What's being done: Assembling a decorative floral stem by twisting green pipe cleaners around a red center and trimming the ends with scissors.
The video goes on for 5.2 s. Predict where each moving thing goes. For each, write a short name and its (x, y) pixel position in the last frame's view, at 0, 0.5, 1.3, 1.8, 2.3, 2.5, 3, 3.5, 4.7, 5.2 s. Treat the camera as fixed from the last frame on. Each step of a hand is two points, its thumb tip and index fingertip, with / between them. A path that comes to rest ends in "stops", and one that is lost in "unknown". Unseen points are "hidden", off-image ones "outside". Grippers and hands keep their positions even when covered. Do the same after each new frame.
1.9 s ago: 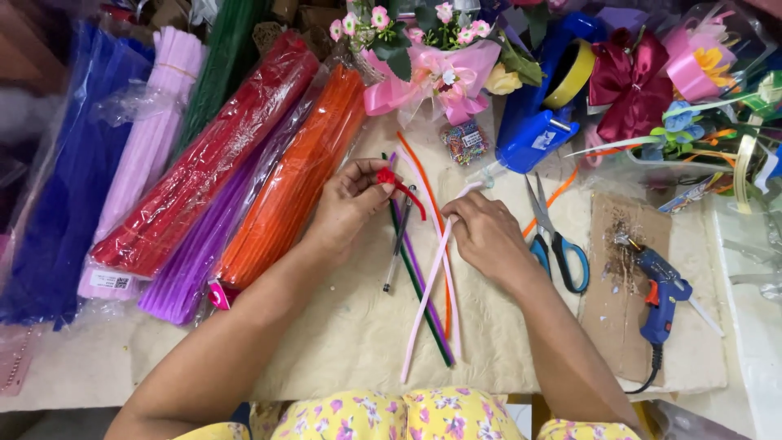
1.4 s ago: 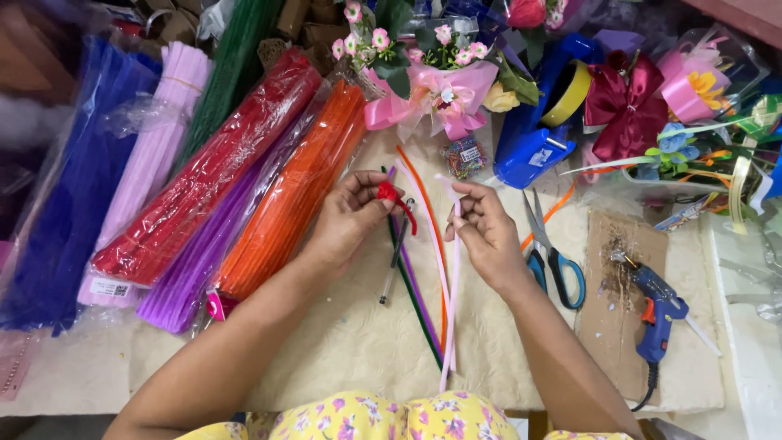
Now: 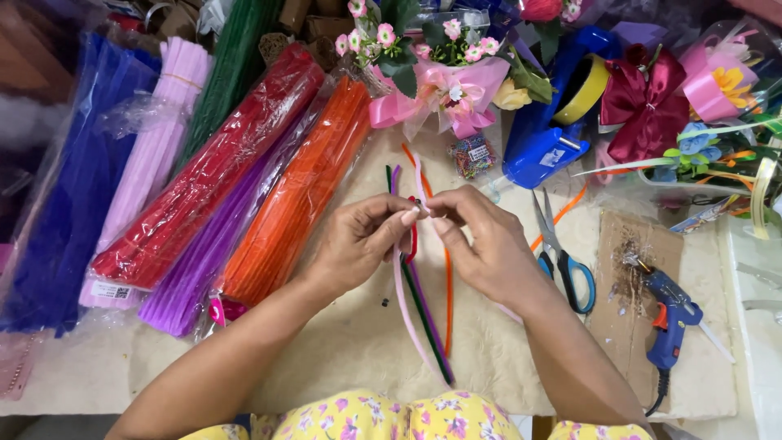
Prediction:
light pink pipe cleaner: (403, 299) (405, 304) (405, 305) (403, 308) (401, 307) (405, 305) (403, 307) (397, 320) (412, 309) (412, 309)
left hand: (411, 213)/(421, 214) (411, 220)/(419, 219) (408, 223)/(414, 223) (411, 225)/(416, 238) (411, 229)/(416, 240) (413, 220)/(420, 233) (423, 229)/(431, 238) (430, 252)/(434, 263) (427, 234)/(432, 247) (426, 233)/(431, 246)
right hand: (435, 217)/(426, 205) (427, 214)/(432, 221) (428, 215)/(423, 211) (423, 213)/(423, 222) (422, 216)/(417, 222) (442, 202)/(429, 207) (430, 217)/(426, 224) (442, 255)/(451, 259) (440, 231)/(435, 229) (435, 232)/(443, 234)

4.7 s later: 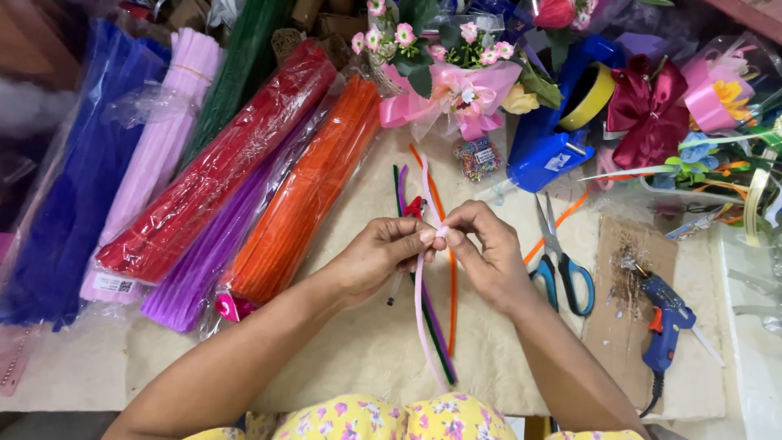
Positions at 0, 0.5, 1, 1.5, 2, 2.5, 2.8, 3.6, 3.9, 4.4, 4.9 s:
light pink pipe cleaner: (418, 308) (418, 308) (417, 308) (414, 311) (418, 305) (420, 306) (435, 301) (421, 227) stops
left hand: (433, 233)/(438, 246) (432, 233)/(436, 246) (436, 233)/(437, 247) (433, 241)/(438, 252) (426, 224)/(432, 231) (427, 227)/(430, 226) (429, 230)/(437, 224) (413, 205)/(418, 195) (415, 209)/(416, 204) (407, 206)/(410, 204) (415, 209)/(418, 207)
right hand: (449, 230)/(443, 228) (444, 232)/(450, 233) (440, 226)/(441, 231) (447, 243)/(449, 242) (445, 219)/(449, 230) (438, 221)/(438, 225) (440, 215)/(442, 223) (416, 234)/(421, 256) (420, 236)/(427, 253) (427, 241)/(431, 256) (424, 231)/(417, 249)

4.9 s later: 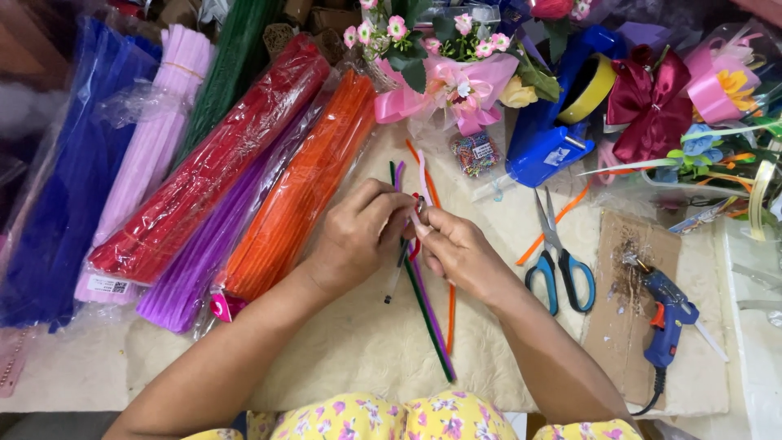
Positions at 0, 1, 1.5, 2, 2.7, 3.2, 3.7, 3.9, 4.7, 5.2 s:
red pipe cleaner flower: (417, 202) (417, 202) (417, 202) (417, 202) (417, 202) (414, 202) (462, 143) (467, 144) (472, 160) (474, 158)
light pink pipe cleaner: (417, 220) (417, 226) (417, 227) (418, 223) (469, 263) (463, 260) (532, 279) (536, 278) (464, 166) (469, 162)
left hand: (409, 204)/(412, 202) (419, 218)/(417, 213) (412, 214)/(414, 219) (413, 213)/(416, 216) (394, 189)/(397, 195) (411, 208)/(405, 201) (450, 150)/(457, 135) (455, 147)/(458, 123) (465, 167)/(471, 133) (472, 175)/(468, 130)
right hand: (419, 227)/(412, 244) (430, 229)/(426, 242) (430, 223)/(429, 241) (429, 218)/(434, 234) (448, 209)/(437, 208) (446, 206)/(436, 217) (492, 168)/(474, 173) (486, 164)/(473, 174) (480, 165)/(473, 184) (484, 162)/(469, 182)

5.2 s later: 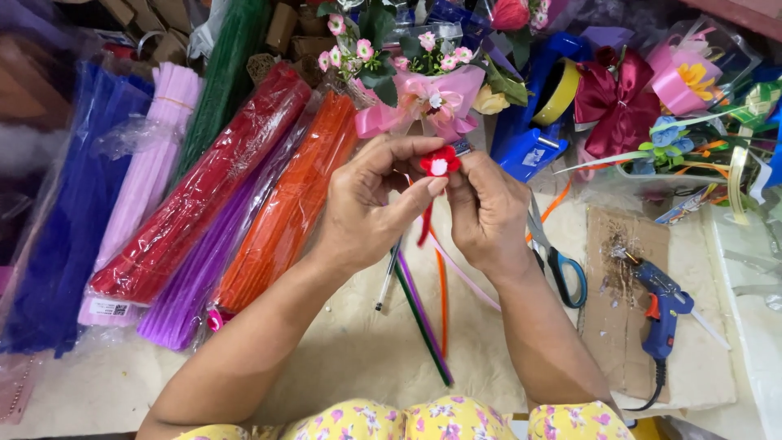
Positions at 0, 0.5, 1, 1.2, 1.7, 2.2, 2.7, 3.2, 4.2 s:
red pipe cleaner flower: (440, 163) (438, 168) (435, 171) (427, 165) (426, 164) (428, 177) (413, 184) (416, 169) (425, 188)
light pink pipe cleaner: (439, 167) (431, 173) (424, 173) (418, 168) (465, 155) (513, 142) (519, 145) (471, 119) (508, 161)
left hand: (441, 179)/(434, 137) (436, 183)/(436, 146) (426, 170)/(429, 149) (420, 164)/(420, 144) (419, 167)/(414, 152) (422, 183)/(428, 163) (412, 194)/(419, 184) (412, 170)/(419, 159) (435, 196)/(438, 173)
right hand: (453, 166)/(443, 186) (454, 170)/(443, 184) (449, 171)/(446, 159) (448, 172)/(446, 162) (426, 180)/(437, 182) (443, 183)/(445, 188) (427, 187)/(429, 189) (443, 185)/(438, 153) (444, 175)/(432, 186)

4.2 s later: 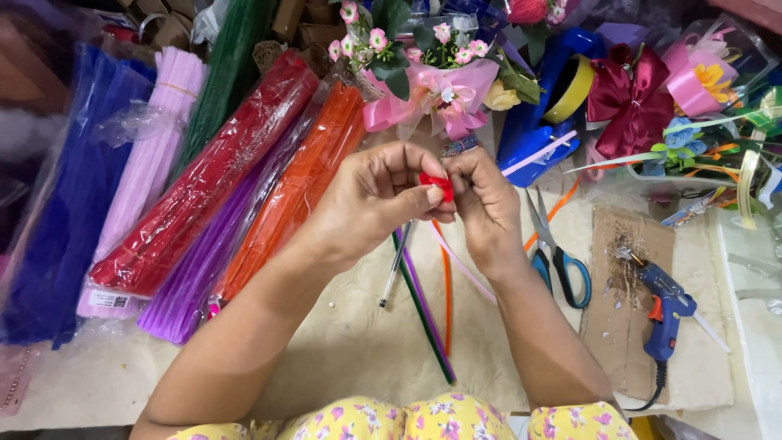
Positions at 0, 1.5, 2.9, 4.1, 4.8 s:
red pipe cleaner flower: (436, 187) (451, 223) (434, 181) (419, 216) (391, 254)
light pink pipe cleaner: (523, 161) hidden (546, 225) (421, 289) (388, 325)
left hand: (447, 195)/(450, 172) (449, 224)/(453, 218) (454, 186)/(457, 159) (437, 225)/(440, 222) (388, 259)/(395, 261)
right hand: (456, 173)/(443, 184) (462, 219)/(457, 225) (455, 186)/(453, 185) (415, 271)/(400, 264) (407, 233)/(385, 233)

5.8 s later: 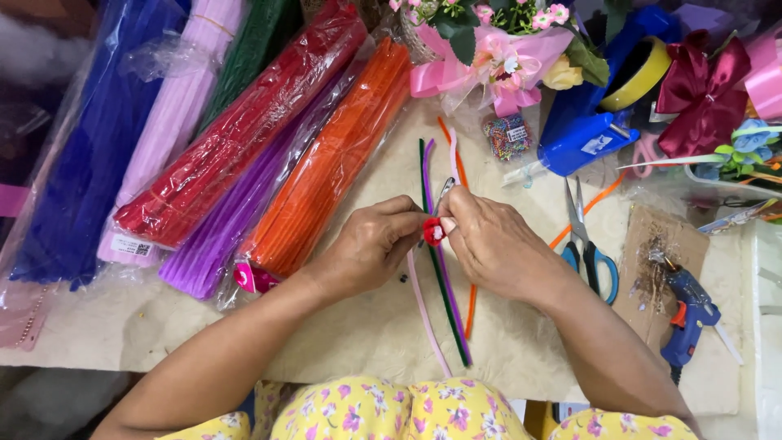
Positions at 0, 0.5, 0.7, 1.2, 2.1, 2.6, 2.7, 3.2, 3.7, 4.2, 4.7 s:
red pipe cleaner flower: (434, 231) (425, 219) (429, 227) (432, 238) (422, 219) (420, 213) (418, 213) (417, 211) (413, 199) (409, 200) (397, 185)
light pink pipe cleaner: (420, 303) (421, 297) (422, 301) (423, 306) (421, 297) (419, 295) (418, 295) (417, 294) (420, 286) (420, 289) (422, 278)
left hand: (423, 231)/(425, 239) (418, 218)/(427, 221) (424, 228)/(432, 232) (431, 239)/(416, 249) (416, 222)/(424, 219) (414, 217)/(422, 210) (413, 216)/(420, 209) (410, 216)/(419, 212) (412, 198)/(417, 202) (409, 200)/(412, 211) (399, 192)/(402, 212)
right hand: (445, 225)/(449, 224) (461, 209)/(448, 201) (448, 207)/(431, 203) (432, 222)/(438, 224) (435, 220)/(437, 220) (438, 217)/(432, 214) (442, 218)/(431, 213) (437, 216)/(426, 207) (442, 205)/(423, 200) (434, 226)/(413, 204) (438, 206)/(423, 178)

